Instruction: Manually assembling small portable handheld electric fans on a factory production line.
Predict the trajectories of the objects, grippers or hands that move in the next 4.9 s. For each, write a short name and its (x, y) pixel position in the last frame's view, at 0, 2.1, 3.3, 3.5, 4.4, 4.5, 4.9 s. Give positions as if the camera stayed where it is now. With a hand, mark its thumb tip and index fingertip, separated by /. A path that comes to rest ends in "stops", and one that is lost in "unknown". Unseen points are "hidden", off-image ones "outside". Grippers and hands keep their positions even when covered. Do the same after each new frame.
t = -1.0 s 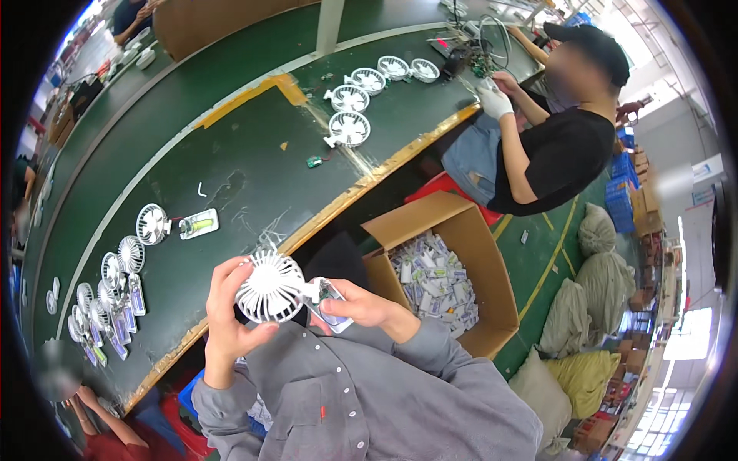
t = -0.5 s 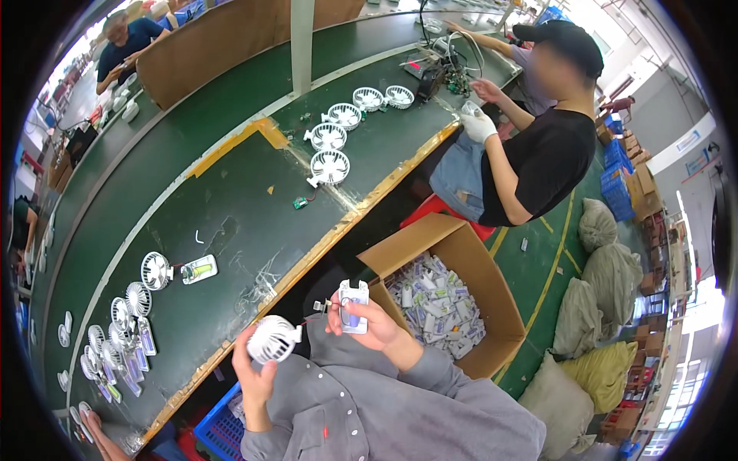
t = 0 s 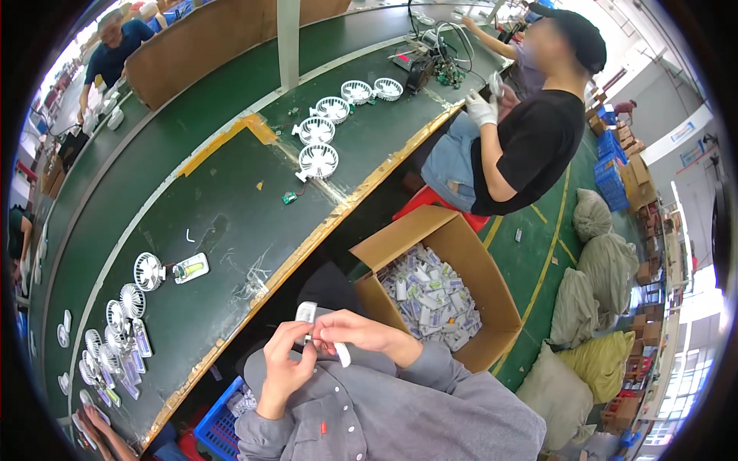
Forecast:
white fan head with wired circuit board: (306, 312) (200, 344) (355, 265) (362, 256) (356, 144) (350, 142) (274, 187)
white fan head with wired circuit board: (148, 272) (148, 272) (148, 272) (148, 272) (191, 282) (186, 293) hidden
fan handle casing with green battery: (190, 269) (190, 269) (190, 269) (190, 269) (215, 307) (214, 310) (258, 335)
left hand: (310, 344)/(311, 327) (260, 345)/(258, 339) (228, 284)/(206, 260) (182, 287)/(172, 261) (248, 298)/(228, 295) (244, 302)/(231, 300) (277, 319)/(275, 318)
right hand: (324, 331)/(318, 343) (431, 296)/(439, 292) (355, 260)/(332, 264) (364, 249)/(339, 258) (364, 135)/(367, 126) (357, 130)/(362, 118) (280, 318)/(272, 300)

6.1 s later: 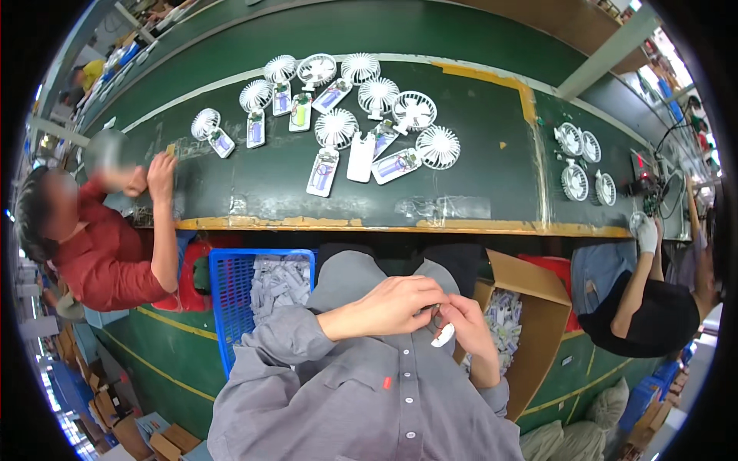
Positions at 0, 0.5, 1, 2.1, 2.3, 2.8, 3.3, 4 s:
white fan head with wired circuit board: hidden (420, 252) (479, 270) (580, 186) stops
fan handle casing with green battery: (444, 334) (493, 348) hidden hidden hidden hidden hidden hidden
white fan head with wired circuit board: (437, 146) (437, 146) (437, 146) (477, 176) (492, 171) (415, 193) (421, 242) (425, 289)
fan handle casing with purple battery: (395, 166) (395, 166) (395, 166) (443, 218) (476, 220) (432, 298) (449, 329) (460, 348)
left hand: (430, 314)/(444, 307) (399, 257)/(404, 248) (406, 226)/(415, 214) (465, 194)/(485, 157) (483, 200)/(494, 147) (433, 229)/(386, 157) (440, 303)/(464, 296) (440, 325)/(450, 323)
right hand: (443, 309)/(436, 316) (490, 326)/(483, 333) (480, 279)/(454, 260) (510, 196)/(519, 191) (459, 234)/(481, 215) (434, 287)/(422, 267) (460, 304)/(449, 276) (448, 329)/(447, 334)

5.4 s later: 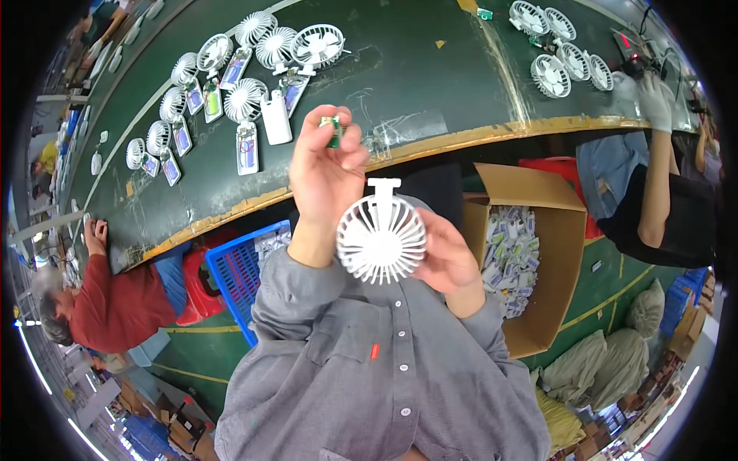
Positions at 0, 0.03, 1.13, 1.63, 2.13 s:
white fan head with wired circuit board: (381, 239) (390, 234) (533, 82) stops
white fan head with wired circuit board: (277, 47) (277, 47) (263, 82) (476, 201) hidden
white fan handle casing: (276, 119) (276, 119) (301, 123) (416, 256) (428, 290)
left hand: (321, 130)/(327, 114) (332, 129)/(335, 110) (244, 120)/(273, 80) (403, 274)/(402, 248) (412, 273)/(414, 261)
right hand: (425, 234)/(399, 221) (433, 228)/(407, 216) (433, 170)/(401, 167) (434, 246)/(405, 240) (413, 254)/(406, 266)

